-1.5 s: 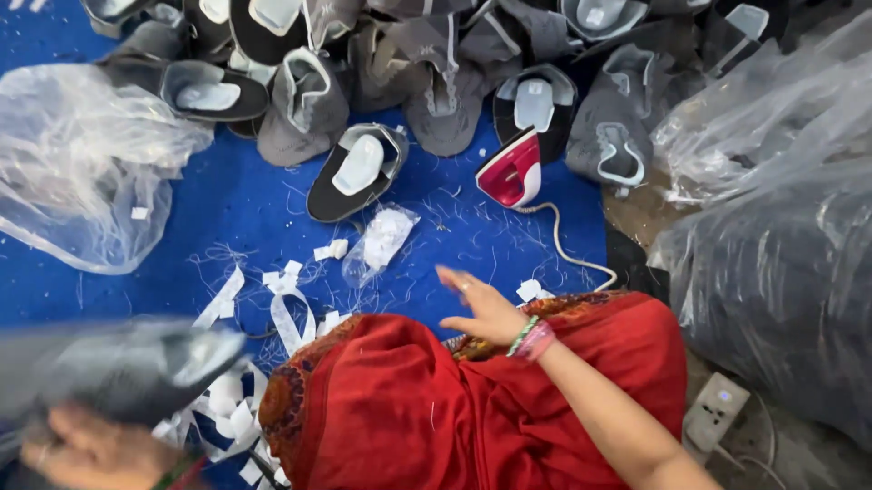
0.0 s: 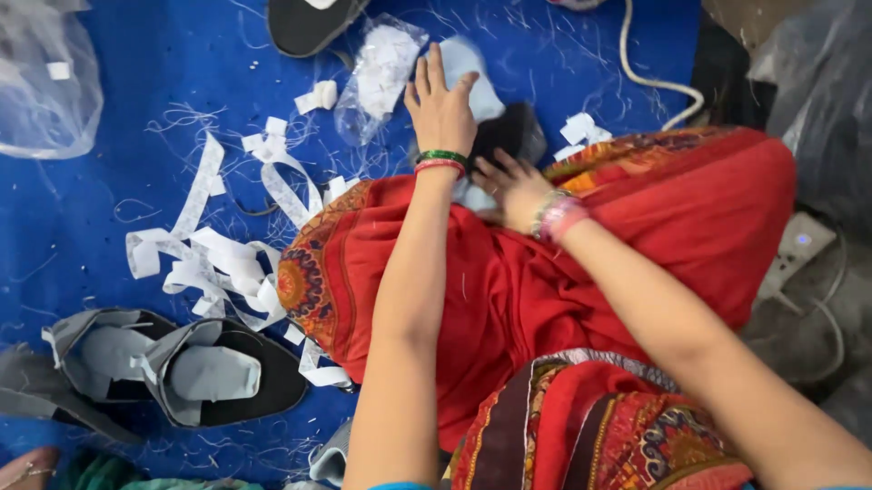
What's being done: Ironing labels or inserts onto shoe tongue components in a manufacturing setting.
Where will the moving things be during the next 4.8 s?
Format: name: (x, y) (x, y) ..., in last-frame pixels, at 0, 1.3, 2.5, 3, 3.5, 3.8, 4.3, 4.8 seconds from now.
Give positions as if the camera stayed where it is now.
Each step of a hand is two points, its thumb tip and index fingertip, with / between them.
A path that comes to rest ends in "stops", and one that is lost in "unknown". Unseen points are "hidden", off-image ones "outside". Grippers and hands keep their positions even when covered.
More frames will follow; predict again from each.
pink and white iron: (578, 3) (578, 3) (578, 3) (578, 3) (578, 3) outside (527, 24) (539, 51)
left hand: (480, 102)/(488, 73) (495, 134)/(494, 104) (494, 106)/(479, 78) (486, 99)/(461, 67) (487, 100)/(464, 62) (485, 102)/(461, 60) (490, 106)/(464, 67) (498, 112)/(473, 82)
right hand: (478, 202)/(476, 170) (542, 61)/(541, 58) (471, 51)/(471, 29) (503, 66)/(501, 51) (568, 10)/(588, 5) outside (484, 71)/(508, 29) (494, 77)/(524, 37)

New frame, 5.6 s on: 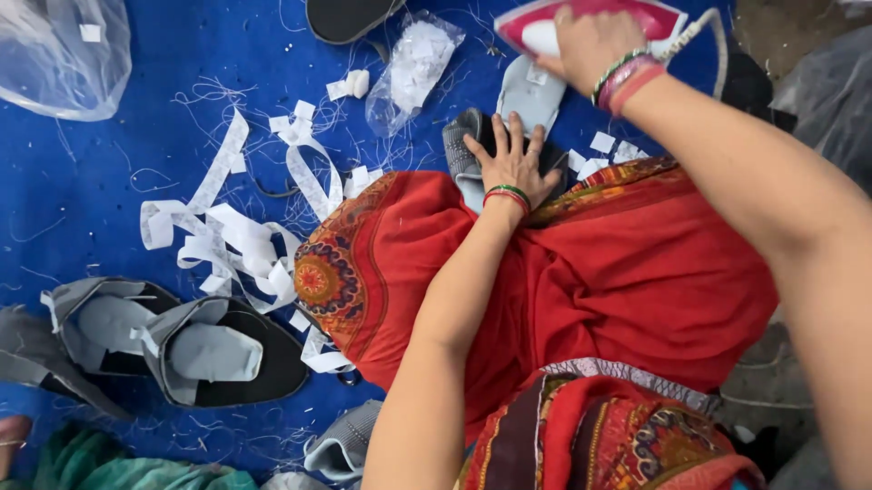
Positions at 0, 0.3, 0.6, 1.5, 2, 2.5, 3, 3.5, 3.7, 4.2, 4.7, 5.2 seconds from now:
pink and white iron: (589, 27) (584, 54) (602, 60) (543, 52) (545, 55) outside outside stops
grey shoe upper with pale blue tongue: (510, 143) (510, 144) (510, 147) (506, 143) (508, 152) (496, 137) (497, 138) (507, 164) outside hidden hidden hidden
grey shoe upper with pale blue tongue: (222, 353) (222, 353) (222, 353) (222, 353) (222, 353) (222, 353) (222, 353) (222, 353) (222, 353) (222, 353) (222, 353) (230, 267)
left hand: (558, 173)/(538, 126) (558, 173)/(539, 125) (557, 178)/(539, 129) (558, 177)/(538, 125) (559, 173)/(537, 131) (547, 161)/(526, 116) (549, 163)/(528, 117) (524, 140)/(518, 96) outside (252, 215)/(198, 195) (196, 344)/(150, 382) (99, 270)/(110, 272)
right hand: (537, 56)/(572, 19) (544, 72)/(575, 28) (555, 100)/(583, 66) (512, 48)/(554, 14) (512, 50)/(553, 16) outside (526, 77)/(531, 59) (556, 90)/(561, 84) (564, 120)/(564, 113) (551, 107)/(537, 139) (547, 135)/(550, 134) (506, 182)/(491, 163)

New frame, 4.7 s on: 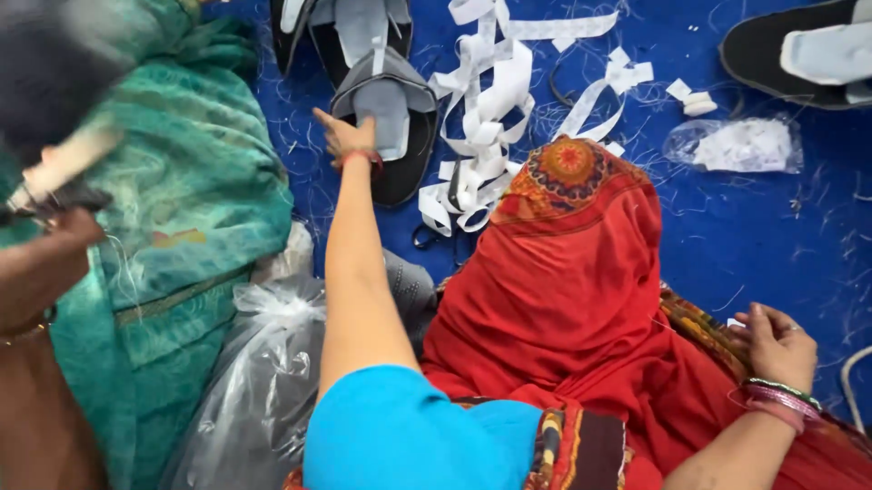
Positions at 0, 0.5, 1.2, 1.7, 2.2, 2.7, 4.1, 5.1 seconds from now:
grey shoe upper with pale blue tongue: (384, 122) (631, 121) (810, 294) (740, 293) (736, 299) (731, 302) (711, 282) (707, 287)
left hand: (370, 113)/(318, 93) (590, 16)/(580, 25) (855, 284)/(803, 262) (733, 185)/(729, 183) (720, 183)/(715, 176) (719, 195)/(727, 178) (732, 300)/(750, 292) (760, 286)/(772, 262)
right hand: (753, 308)/(747, 309) (763, 302)/(752, 279) outside (701, 320)/(726, 296) (698, 310)/(725, 286) (696, 309)/(721, 285) (767, 355)/(786, 352) (792, 247)/(805, 226)

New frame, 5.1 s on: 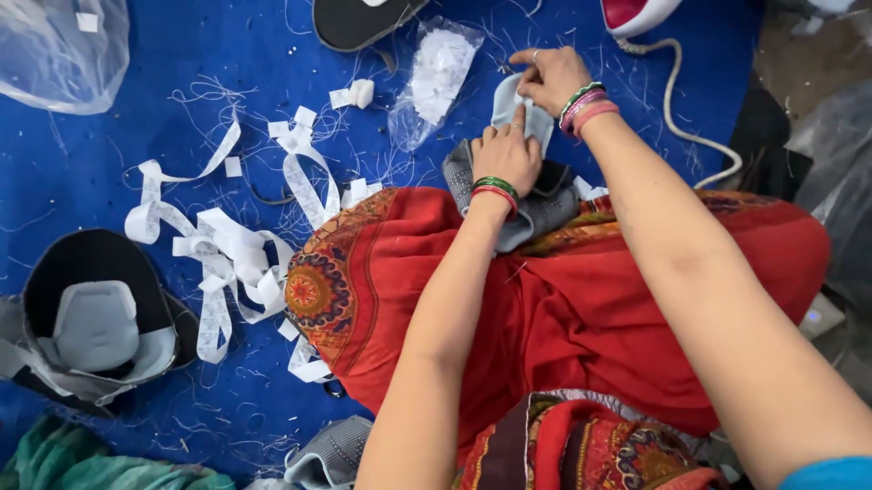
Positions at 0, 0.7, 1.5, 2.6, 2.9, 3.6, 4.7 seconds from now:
pink and white iron: (635, 14) (635, 14) (610, 30) (618, 91) (632, 59) (628, 105) outside
grey shoe upper with pale blue tongue: (512, 170) (510, 169) (510, 176) (527, 164) (525, 155) (527, 163) (532, 150)
small white printed label: (523, 97) (523, 89) (524, 92) (550, 86) (558, 84) stops
left hand: (532, 140)/(522, 111) (529, 134)/(516, 89) (529, 140)/(517, 94) (578, 184)/(551, 138) (578, 188)/(553, 140) (579, 197)/(551, 137) (567, 191)/(533, 134)
right hand: (523, 85)/(513, 62) (591, 172)/(579, 166) (590, 32)/outside (563, 106)/(595, 70) (573, 94)/(609, 55) (577, 124)/(609, 87) outside

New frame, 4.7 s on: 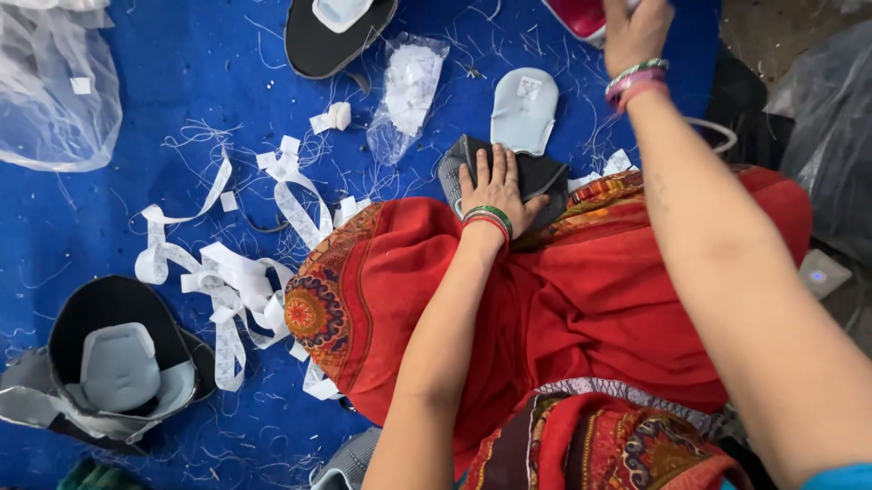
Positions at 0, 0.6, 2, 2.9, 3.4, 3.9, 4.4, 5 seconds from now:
pink and white iron: (589, 16) outside stops
grey shoe upper with pale blue tongue: (507, 163) (514, 168) (628, 306) (576, 306) (564, 326) (542, 304) (556, 312) (581, 344)
small white printed label: (529, 88) (531, 93) (641, 245) (592, 251) (580, 259) (537, 208) (577, 238) (595, 268)
left hand: (546, 198)/(507, 147) (554, 199)/(512, 149) (534, 354)/(509, 335) (504, 363)/(480, 339) (393, 378)/(418, 286) (349, 477)/(428, 324) (449, 443)/(487, 322) (496, 471)/(522, 332)
right hand: outside (529, 96)/(529, 84) (690, 352)/(642, 256) (641, 328)/(594, 268) (654, 333)/(592, 265) (679, 318)/(571, 254) (599, 283)/(574, 243) (645, 323)/(627, 265)

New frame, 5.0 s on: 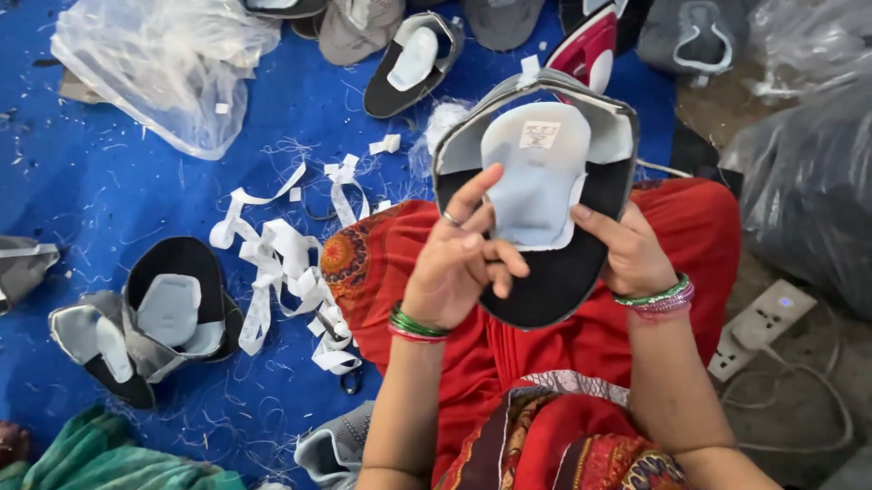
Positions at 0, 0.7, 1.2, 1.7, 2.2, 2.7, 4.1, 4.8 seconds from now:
grey shoe upper with pale blue tongue: (535, 197) (504, 230) (532, 195) (531, 199) (531, 238) hidden hidden hidden
grey shoe upper with pale blue tongue: hidden hidden (254, 400) (254, 400) (254, 400) (254, 400) (254, 400) (211, 344)
small white printed label: (540, 135) (492, 179) (532, 135) (512, 141) hidden hidden hidden hidden
left hand: (472, 232)/(496, 167) (477, 164)/(469, 150) (499, 212)/(482, 200) (476, 217)/(492, 171) (437, 239)/(448, 226) (385, 214)/(401, 213) (154, 422)/(143, 415) outside
right hand: (583, 208)/(570, 175) (538, 242)/(526, 212) (557, 218)/(555, 190) (558, 226)/(554, 188) (574, 202)/(564, 163) unknown

